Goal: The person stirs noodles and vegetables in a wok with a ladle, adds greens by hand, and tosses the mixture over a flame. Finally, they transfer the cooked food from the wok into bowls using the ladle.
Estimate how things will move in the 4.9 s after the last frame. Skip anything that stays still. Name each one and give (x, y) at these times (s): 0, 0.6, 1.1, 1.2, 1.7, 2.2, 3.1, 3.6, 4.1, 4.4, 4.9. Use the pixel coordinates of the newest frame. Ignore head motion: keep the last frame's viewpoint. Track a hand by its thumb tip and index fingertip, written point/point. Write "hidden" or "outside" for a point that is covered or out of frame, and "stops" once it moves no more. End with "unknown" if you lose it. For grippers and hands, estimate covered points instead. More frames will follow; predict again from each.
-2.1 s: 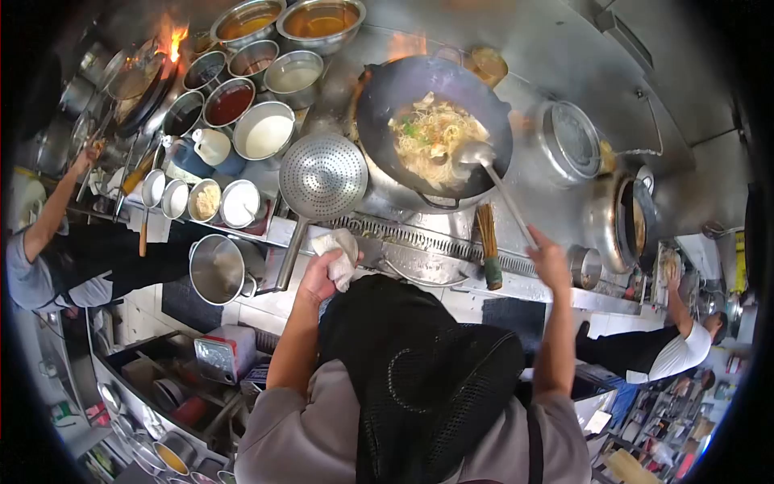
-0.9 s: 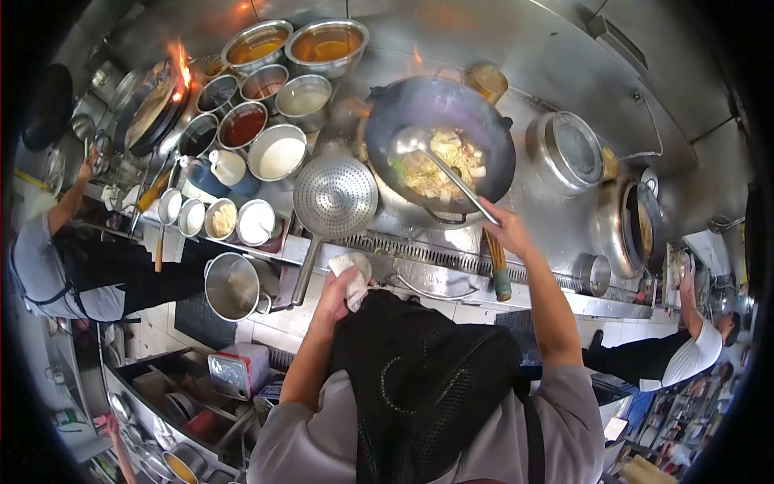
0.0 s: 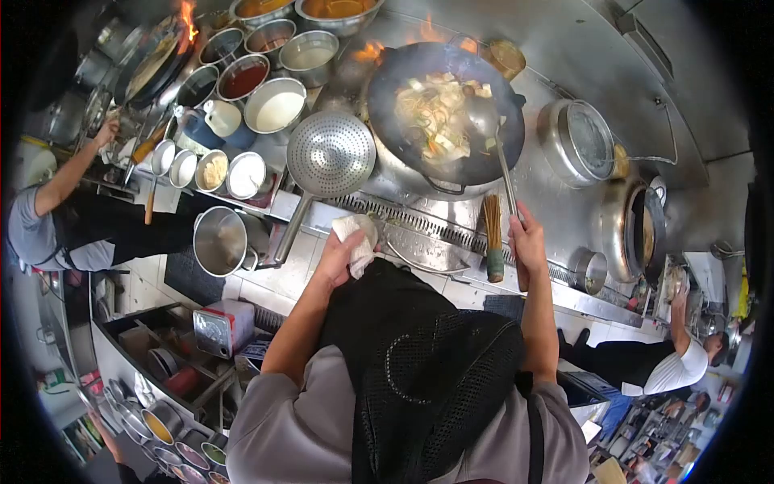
long-handled steel ladle: (503, 167) (496, 144) (458, 132) (463, 150) (540, 179) (514, 149) (470, 167) (550, 234) (551, 191) (505, 153) (490, 143)
white cloth: (356, 242) (438, 191) (433, 184) (430, 180) (433, 177) (375, 251) (317, 279) (332, 262) (348, 264) (374, 267) (362, 283)
left hand: (362, 228)/(364, 217) (436, 168)/(445, 177) (437, 174)/(431, 175) (437, 175)/(424, 175) (432, 170)/(413, 170) (366, 233)/(374, 229) (315, 262)/(325, 255) (332, 253)/(336, 238) (348, 256)/(349, 241) (372, 253)/(374, 243) (352, 265)/(365, 260)
right hand: (514, 217)/(517, 202) (500, 186)/(503, 173) (493, 183)/(489, 159) (509, 198)/(501, 176) (589, 215)/(591, 205) (503, 176)/(507, 161) (509, 220)/(504, 196) (579, 271)/(576, 246) (584, 227)/(581, 203) (521, 197)/(523, 180) (499, 174)/(497, 160)

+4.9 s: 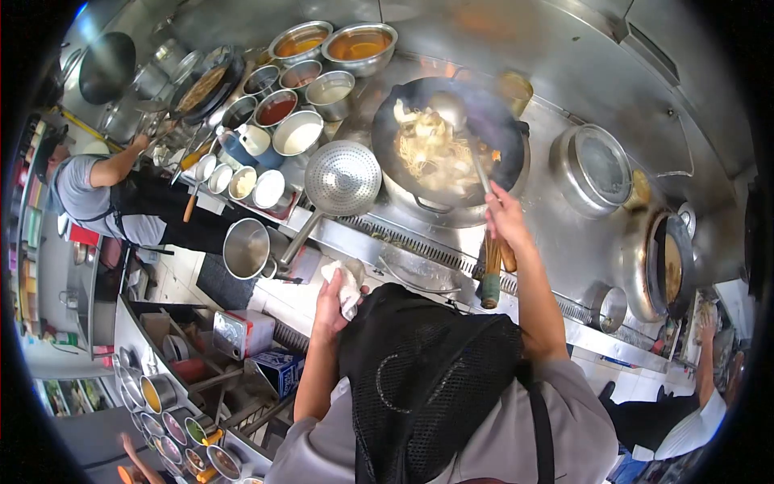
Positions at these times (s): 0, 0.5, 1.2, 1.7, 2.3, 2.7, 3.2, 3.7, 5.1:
long-handled steel ladle: (476, 163) (451, 173) (521, 206) (476, 173) (457, 160) (485, 192) (495, 184) (455, 171) (518, 206)
white cloth: (345, 286) (353, 281) (358, 269) (331, 250) (332, 237) (344, 234) (354, 243) (345, 249) (348, 244)
left hand: (337, 267)/(351, 267) (338, 264)/(361, 257) (359, 258)/(369, 249) (331, 241)/(341, 233) (332, 223)/(343, 221) (339, 215)/(355, 219) (352, 222)/(364, 225) (339, 228)/(353, 233) (341, 225)/(355, 228)
right hand: (485, 193)/(486, 181) (490, 214)/(484, 191) (553, 251)/(551, 226) (462, 194)/(477, 182) (454, 181)/(463, 170) (519, 250)/(516, 223) (504, 230)/(510, 216) (452, 186)/(459, 175) (513, 243)/(522, 226)

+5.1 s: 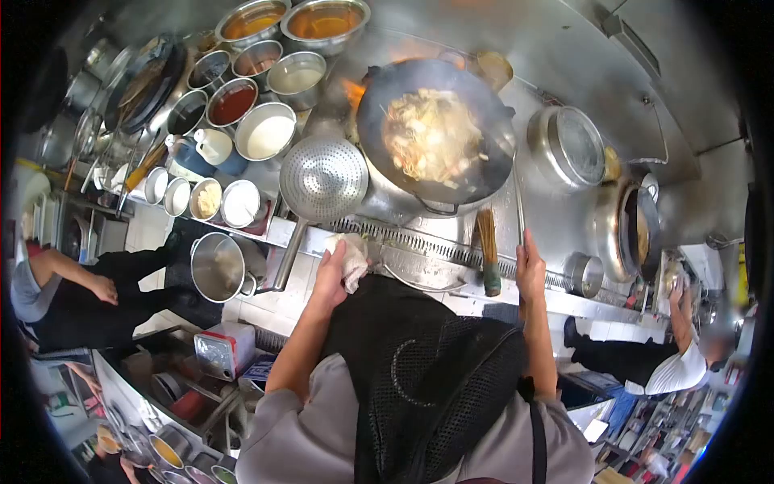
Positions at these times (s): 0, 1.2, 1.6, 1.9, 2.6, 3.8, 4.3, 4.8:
long-handled steel ladle: (519, 200) (541, 203) (485, 172) (506, 201) (513, 238) stops
white cloth: (351, 258) (426, 211) (425, 208) (419, 210) (391, 241) (398, 285) (428, 304) (435, 315)
left hand: (341, 238)/(354, 238) (432, 196)/(433, 196) (429, 196)/(433, 198) (415, 190)/(417, 192) (402, 249)/(384, 217) (373, 264)/(368, 250) (395, 295)/(386, 290) (418, 320)/(402, 294)
right hand: (522, 241)/(528, 222) (580, 256)/(578, 233) (510, 238)/(515, 216) (519, 266)/(526, 248) (472, 254)/(478, 232) (398, 289)/(405, 273) (438, 304)/(431, 290) (448, 306)/(442, 291)

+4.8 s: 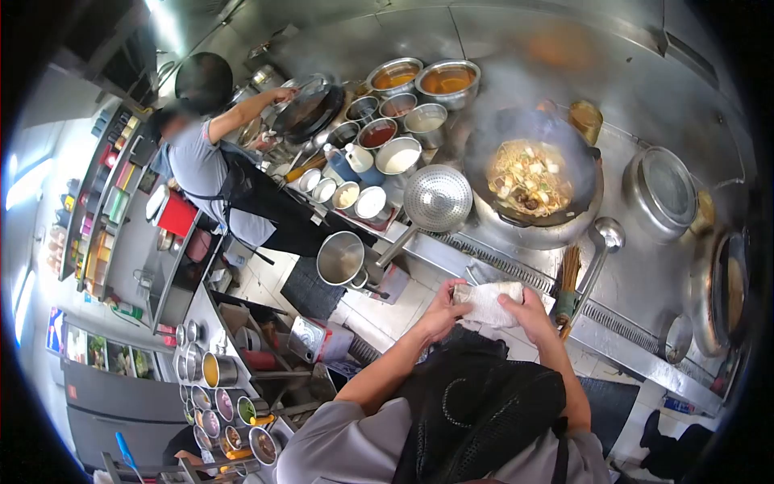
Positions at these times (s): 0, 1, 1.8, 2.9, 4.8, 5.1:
white cloth: (490, 304) (363, 324) (366, 336) (351, 415) (415, 454) (387, 448)
left hand: (473, 301)/(467, 279) (353, 300)/(374, 300) (330, 316)/(363, 303) (335, 412)/(346, 414) (407, 455)/(408, 461) (377, 446)/(380, 451)
right hand: (501, 294)/(502, 286) (357, 327)/(360, 315) (334, 288)/(338, 284) (447, 336)/(447, 330) unknown

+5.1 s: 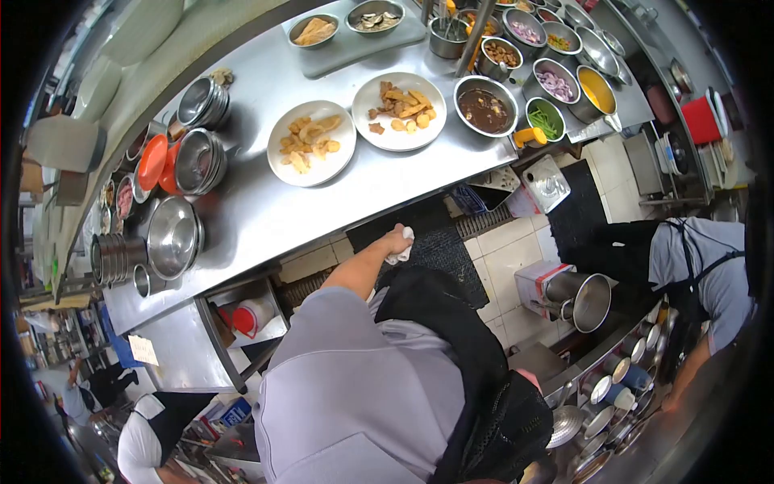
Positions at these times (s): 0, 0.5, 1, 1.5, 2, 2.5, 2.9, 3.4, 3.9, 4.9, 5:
long-handled steel ladle: hidden hidden (425, 483) (425, 483) outside outside outside outside outside outside outside
white cloth: (402, 244) (382, 257) (445, 288) (512, 319) (521, 438) (501, 465) (493, 459) (503, 463) stops
left hand: (411, 240)/(399, 227) (395, 248)/(384, 235) (426, 248)/(424, 243) (530, 317)/(518, 325) (540, 437)/(527, 439) (503, 473)/(500, 468) (496, 462)/(494, 460) (505, 467)/(505, 463) stops
right hand: (520, 373)/(512, 368) (558, 426)/(537, 388) (539, 444)/(540, 402) (432, 467)/(430, 474) (403, 477)/outside outside outside outside outside outside outside

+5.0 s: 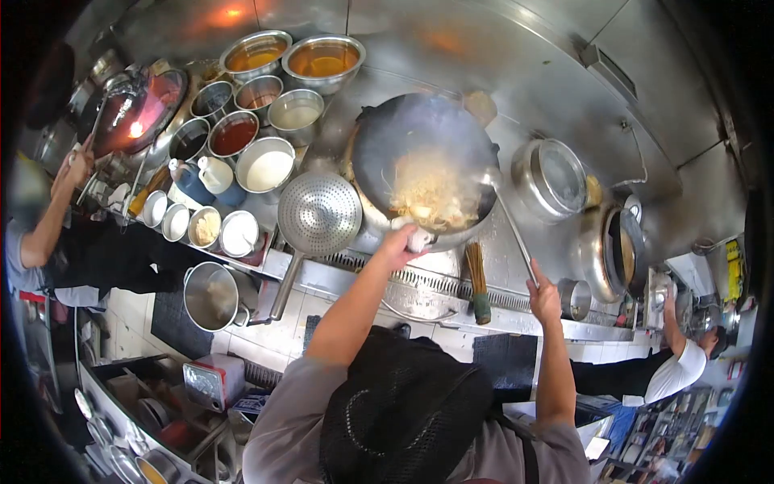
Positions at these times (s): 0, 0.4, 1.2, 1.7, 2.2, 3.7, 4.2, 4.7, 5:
long-handled steel ladle: (508, 220) (484, 231) (489, 253) (475, 247) (494, 282) (465, 213) (494, 252) (471, 262) (469, 253)
large black wok: (424, 165) (425, 173) (425, 199) (427, 200) (432, 201) (429, 170) (419, 207) (428, 194) (425, 198)
white cloth: (414, 236) (415, 242) (415, 294) (417, 275) (426, 262) (420, 239) (407, 295) (410, 272) (408, 285)
left hand: (416, 224)/(418, 224) (420, 223)/(421, 219) (422, 269)/(421, 262) (421, 265)/(422, 259) (428, 254)/(431, 254) (424, 228)/(425, 225) (414, 270)/(413, 262) (411, 275)/(411, 267) (417, 281)/(415, 268)
right hand: (528, 280)/(531, 257) (518, 300)/(522, 275) (521, 302)/(520, 275) (512, 299)/(510, 275) (542, 329)/(536, 304) (488, 282)/(492, 260) (524, 304)/(522, 277) (503, 301)/(499, 275) (509, 300)/(508, 273)

